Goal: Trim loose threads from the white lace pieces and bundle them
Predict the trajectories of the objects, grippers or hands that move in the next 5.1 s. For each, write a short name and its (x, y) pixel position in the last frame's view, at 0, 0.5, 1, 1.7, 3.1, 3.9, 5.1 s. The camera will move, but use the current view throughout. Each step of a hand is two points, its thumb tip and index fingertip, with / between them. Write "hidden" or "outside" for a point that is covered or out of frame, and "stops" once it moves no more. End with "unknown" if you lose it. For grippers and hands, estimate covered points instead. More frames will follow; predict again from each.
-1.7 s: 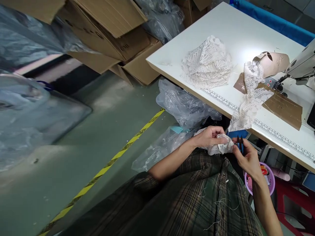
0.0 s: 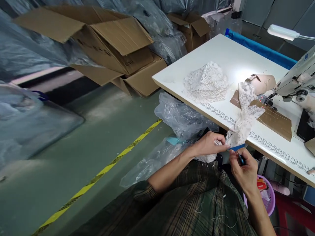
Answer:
blue thread snips: (240, 158) (233, 152) (248, 157) (237, 151) hidden hidden (285, 137)
white lace piece: (218, 144) (217, 157) (227, 151) (227, 160) (215, 153) (227, 163) (218, 165)
left hand: (230, 147)/(222, 148) (220, 157)/(217, 162) (232, 155)/(230, 155) (229, 153)/(224, 153) (225, 153)/(223, 153) (211, 154)/(211, 146) (223, 158)/(218, 156)
right hand: (230, 151)/(235, 162) (223, 147)/(222, 150) (234, 155)/(233, 158) (236, 153)/(228, 154) (259, 149)/(250, 148) (231, 156)/(228, 155) (220, 161)/(218, 160)

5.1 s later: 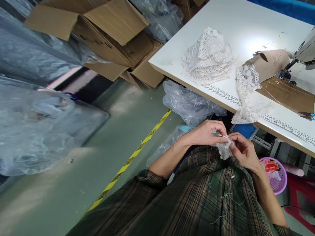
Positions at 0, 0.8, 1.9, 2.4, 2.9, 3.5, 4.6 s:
white lace piece: (224, 147) (226, 142) (223, 137) (224, 136) (223, 136) (223, 136) (225, 135)
left hand: (230, 141)/(225, 140) (229, 138)/(223, 134) (225, 132)/(221, 122) (224, 130)/(220, 119) (223, 130)/(221, 120) (223, 131)/(222, 119) (223, 129)/(222, 115)
right hand: (226, 144)/(225, 144) (229, 139)/(230, 140) (230, 137)/(231, 130) (233, 135)/(234, 130) stops

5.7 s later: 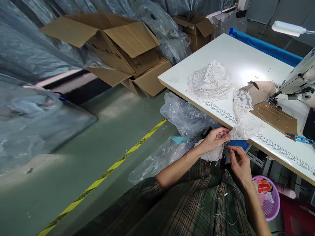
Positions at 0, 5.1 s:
left hand: (230, 135)/(231, 132) (239, 166)/(237, 165)
right hand: (230, 149)/(226, 147) (244, 177)/(244, 174)

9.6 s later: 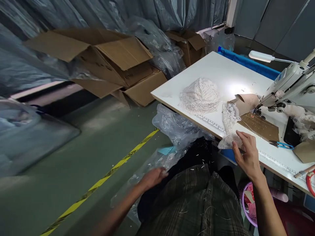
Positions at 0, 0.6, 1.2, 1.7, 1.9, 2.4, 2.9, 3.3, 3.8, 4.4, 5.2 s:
blue thread snips: (281, 145) (281, 145) (281, 145) (281, 145) (279, 142) (217, 157) (215, 157) (212, 158) (218, 156) (212, 159) (226, 150)
white lace piece: (230, 140) (226, 149) (216, 167) (205, 161) (206, 162) (205, 163) (203, 161) (202, 164) (202, 169) (202, 165) (192, 128)
white lace piece: (230, 115) (230, 115) (230, 115) (230, 115) (230, 115) (230, 115) (230, 115) (230, 115) (230, 115) (230, 115) (221, 129)
left hand: (180, 158)/(177, 158) (213, 155)/(211, 158) (213, 157)/(214, 149) (212, 159)/(209, 157) (212, 161)/(212, 154) (211, 159)/(211, 159) (209, 157)/(209, 158) (208, 159)/(205, 159) (208, 166)/(206, 164) (211, 161)/(207, 161) (218, 133)/(215, 125)
right hand: (234, 143)/(233, 131) (232, 159)/(231, 154) (215, 158)/(212, 158) (270, 149)/(269, 139) (276, 144)/(273, 139) (218, 156)/(216, 166) (214, 154)/(211, 161) (210, 158)/(208, 159) (207, 158)/(208, 161) (211, 159)/(209, 167) (221, 144)/(217, 149)

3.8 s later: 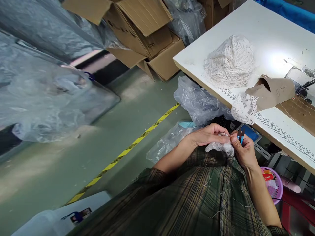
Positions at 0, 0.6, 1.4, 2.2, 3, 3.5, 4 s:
blue thread snips: (240, 136) (232, 139) (249, 132) (251, 137) (242, 130) (239, 128) (237, 126)
white lace piece: (221, 146) (221, 142) (214, 102) (221, 120) hidden hidden hidden
white lace piece: (244, 108) (244, 108) (247, 108) (239, 133) (230, 132) (224, 135) (223, 136)
left hand: (232, 144)/(228, 142) (234, 140)/(228, 140) (245, 112)/(242, 102) (232, 119)/(234, 118) (239, 132)/(238, 131) (236, 132)/(234, 134) (235, 134)/(230, 136)
right hand: (231, 137)/(229, 139) (233, 138)/(228, 146) (245, 124)/(238, 130) (238, 133)/(236, 133) (246, 129)/(236, 137) (240, 128)/(237, 141) (234, 127)/(234, 139)

